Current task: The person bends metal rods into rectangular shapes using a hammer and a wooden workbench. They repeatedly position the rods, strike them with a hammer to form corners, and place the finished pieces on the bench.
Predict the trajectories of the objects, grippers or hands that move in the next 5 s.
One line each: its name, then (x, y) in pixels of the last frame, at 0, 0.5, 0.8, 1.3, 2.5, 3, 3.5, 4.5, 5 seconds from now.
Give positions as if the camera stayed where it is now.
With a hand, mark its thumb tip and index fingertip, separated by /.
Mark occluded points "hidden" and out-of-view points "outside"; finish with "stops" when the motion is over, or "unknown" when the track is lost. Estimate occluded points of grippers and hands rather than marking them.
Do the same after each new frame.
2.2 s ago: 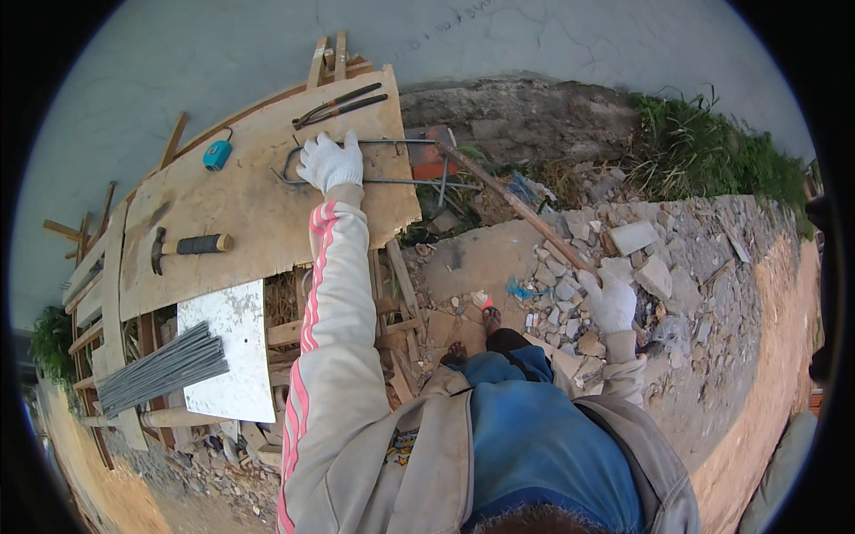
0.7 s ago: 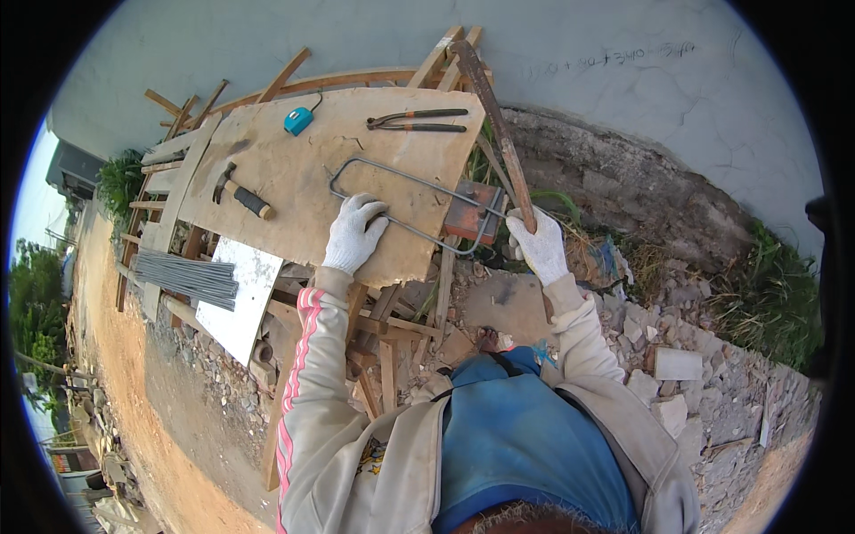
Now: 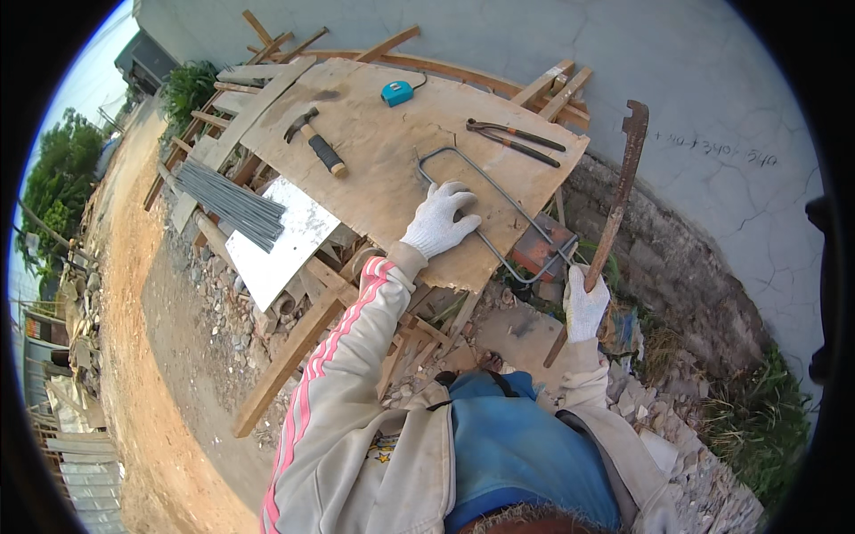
long rusty rebar bending bar: (608, 234) (612, 241) (613, 245) (600, 234) (608, 286) (631, 281) (639, 262) (635, 255) (637, 264)
left hand: (477, 222)/(473, 202) (523, 205)/(490, 179) (524, 209)/(491, 180) (519, 200)/(484, 176) (502, 194)/(474, 176) stops
right hand: (574, 268)/(573, 267) (582, 266)/(583, 267) (583, 265)/(584, 267) (582, 277)/(586, 277) (633, 326)/(636, 329) (665, 298)/(677, 297) (667, 269)/(678, 265) (663, 262)/(674, 257) (660, 272)/(672, 267)

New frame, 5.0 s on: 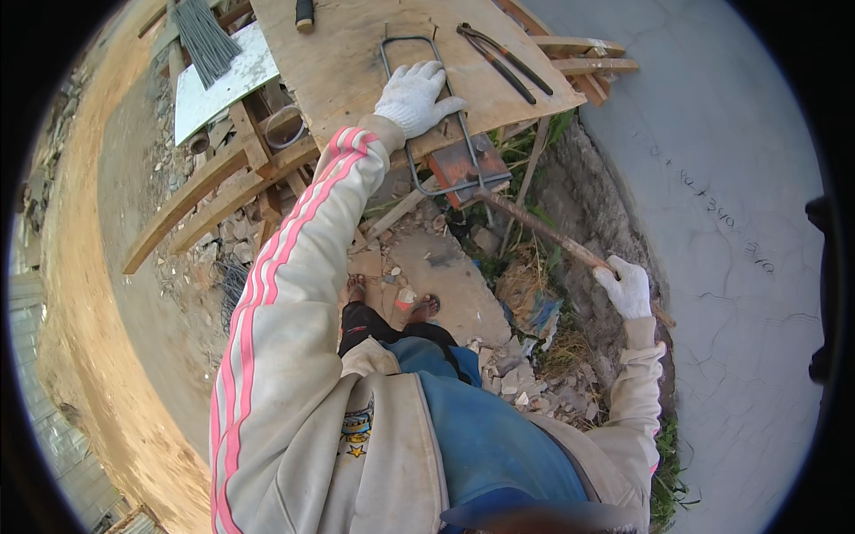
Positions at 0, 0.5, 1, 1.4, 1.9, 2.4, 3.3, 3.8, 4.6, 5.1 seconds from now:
bent rectangular steel rod loop: (430, 116) (430, 117) (438, 115) (452, 114) (452, 114) (456, 111) (456, 113) (457, 112) (451, 110) (449, 111)
long rusty rebar bending bar: (574, 250) (528, 297) (528, 308) (463, 309) (473, 337) (459, 347) (407, 334) (384, 328) (329, 260) (334, 209)
left hand: (463, 103)/(441, 73) (462, 103)/(442, 72) (473, 105)/(450, 80) (487, 112)/(463, 83) (485, 112)/(461, 81) (488, 110)/(463, 79) (492, 117)/(467, 78) (485, 123)/(468, 83) (478, 128)/(469, 84) (472, 128)/(466, 85)
right hand: (595, 272)/(612, 276) (537, 330)/(549, 339) (528, 336)/(539, 351) (435, 349)/(442, 367) (423, 447)/(421, 454) (405, 459)/(398, 462) (320, 433)/(320, 438) (300, 422)/(291, 428) (220, 293)/(218, 307) (200, 236)/(201, 240)

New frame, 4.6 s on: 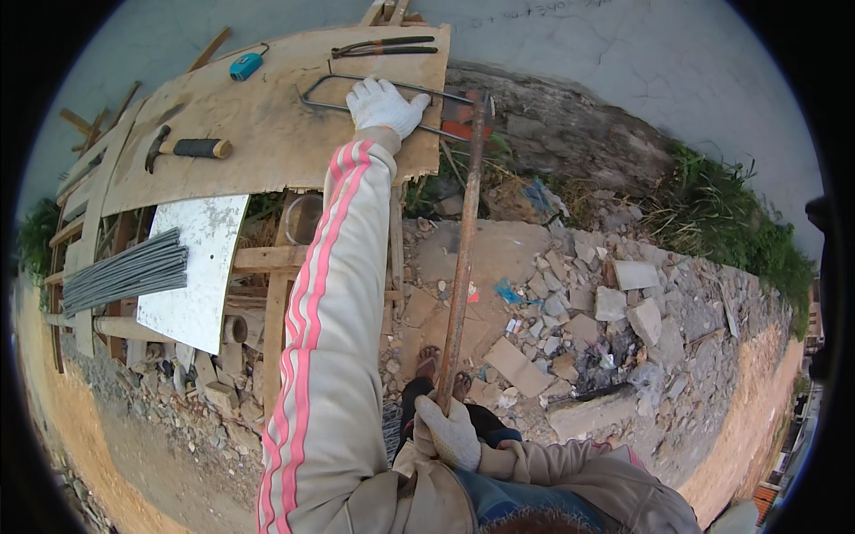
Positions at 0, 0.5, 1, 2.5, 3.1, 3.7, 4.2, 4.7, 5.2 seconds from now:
bent rectangular steel rod loop: (390, 108) (390, 110) (379, 103) (407, 187) (417, 163) (424, 181) (429, 190) (435, 191) (442, 184)
long rusty rebar bending bar: (464, 260) (411, 239) (440, 223) (533, 168) (515, 109) (498, 111) (500, 114) (506, 116) (514, 110)
left hand: (424, 97)/(379, 83) (420, 101)/(377, 86) (399, 98)/(365, 83) (435, 202)/(423, 197) (352, 239)/(328, 230) (377, 260)/(362, 272) (375, 268)/(370, 270) (373, 279)/(400, 286) (363, 270)/(389, 288)
right hand: (417, 400)/(428, 413) (336, 392)/(338, 398) (416, 300)/(406, 312) (511, 153)/(510, 161) (497, 114)/(494, 117) (483, 116)/(484, 119) (483, 120)/(487, 122) (488, 121)/(492, 124) (499, 122)/(501, 126)

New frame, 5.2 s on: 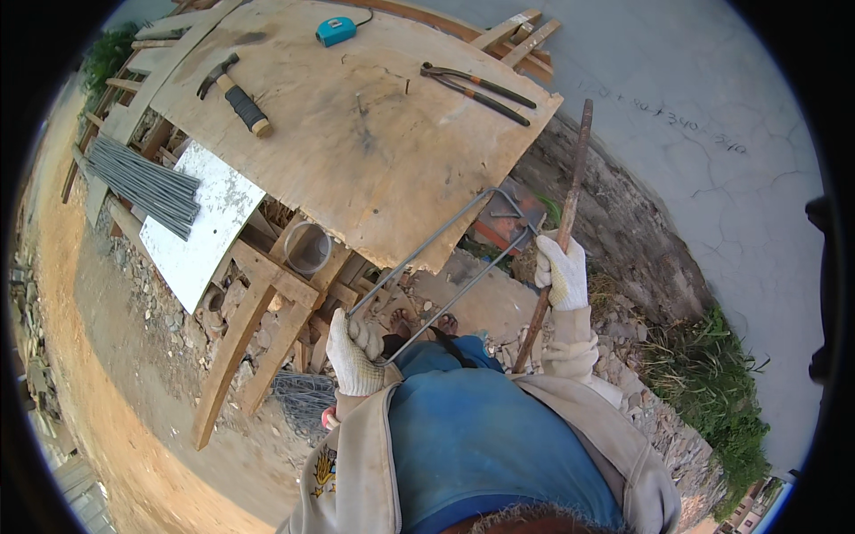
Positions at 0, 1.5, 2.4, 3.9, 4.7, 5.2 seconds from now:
bent rectangular steel rod loop: (445, 274) (442, 275) (429, 261) (419, 259) stops
long rusty rebar bending bar: (564, 234) (563, 237) (587, 239) (588, 215) (587, 218) (604, 224)
left hand: (336, 310)/(349, 337) (345, 302)/(356, 318) (331, 300)/(337, 312) stops
right hand: (541, 237)/(542, 240) (545, 229)/(548, 239) (615, 259)/(619, 269) (605, 221)/(610, 218) (606, 225)/(613, 224) (607, 239)/(618, 226)

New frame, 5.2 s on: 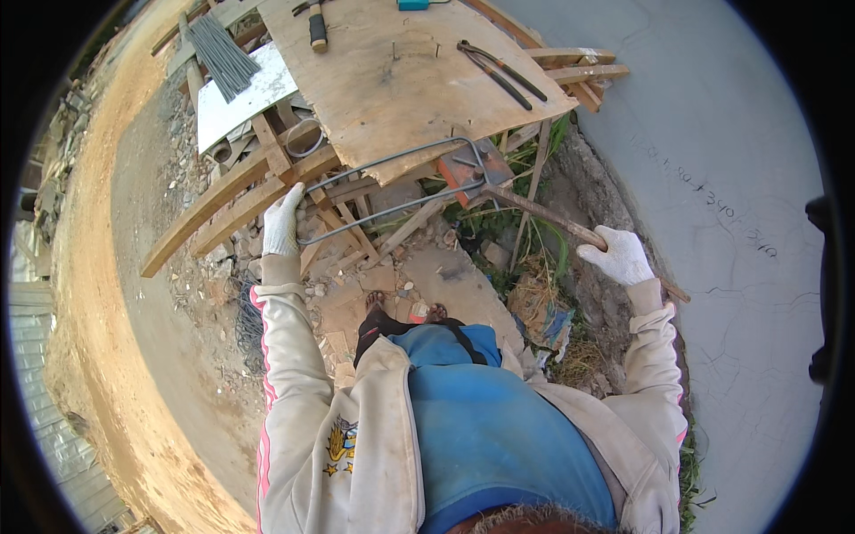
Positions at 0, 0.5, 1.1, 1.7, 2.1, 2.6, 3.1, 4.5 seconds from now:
long rusty rebar bending bar: (585, 236) (599, 244) (554, 321) (565, 310) (551, 313) (462, 325) (483, 348) (466, 345)
left hand: (300, 184)/(302, 199) (307, 183)/(314, 196) (322, 183)/(328, 204) (326, 182)/(333, 202) (328, 178)/(332, 199) (338, 180)/(336, 202) (339, 183)/(338, 205) (344, 179)/(343, 201)
right hand: (583, 250)/(601, 247) (620, 253)/(631, 266) (548, 360)/(556, 372) (569, 401)/(574, 413) (545, 419)/(551, 433) (410, 418)/(415, 440) (441, 450)/(444, 459) (422, 445)/(429, 451)

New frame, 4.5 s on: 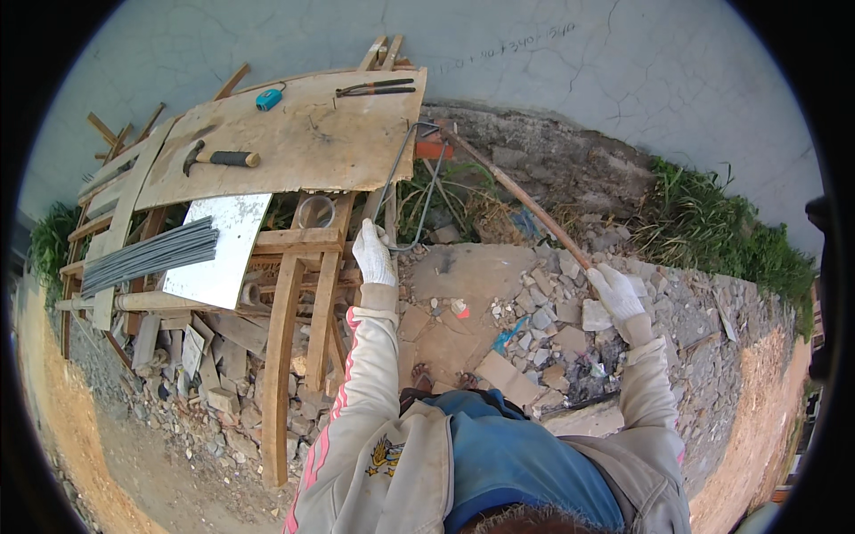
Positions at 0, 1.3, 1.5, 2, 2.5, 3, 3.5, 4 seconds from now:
bent rectangular steel rod loop: (415, 184) (413, 187) (415, 187) (412, 189) (437, 155) (439, 358) hidden hidden
long rusty rebar bending bar: (534, 210) (429, 247) (409, 244) (425, 242) (505, 189) (537, 277) hidden hidden
left hand: (366, 220)/(381, 233) (370, 226)/(386, 241) (377, 227)/(388, 242) (380, 225)/(391, 233) (413, 218)/(412, 220) (432, 357)/(424, 362) (402, 466)/(412, 468) (426, 390)/(420, 394)
right hand: (591, 274)/(596, 283) (389, 358)/(395, 367) (352, 353)/(358, 363) (382, 362)/(394, 369) (482, 350)/(490, 347) (544, 299)/(550, 296) (529, 321)/(534, 306) unknown

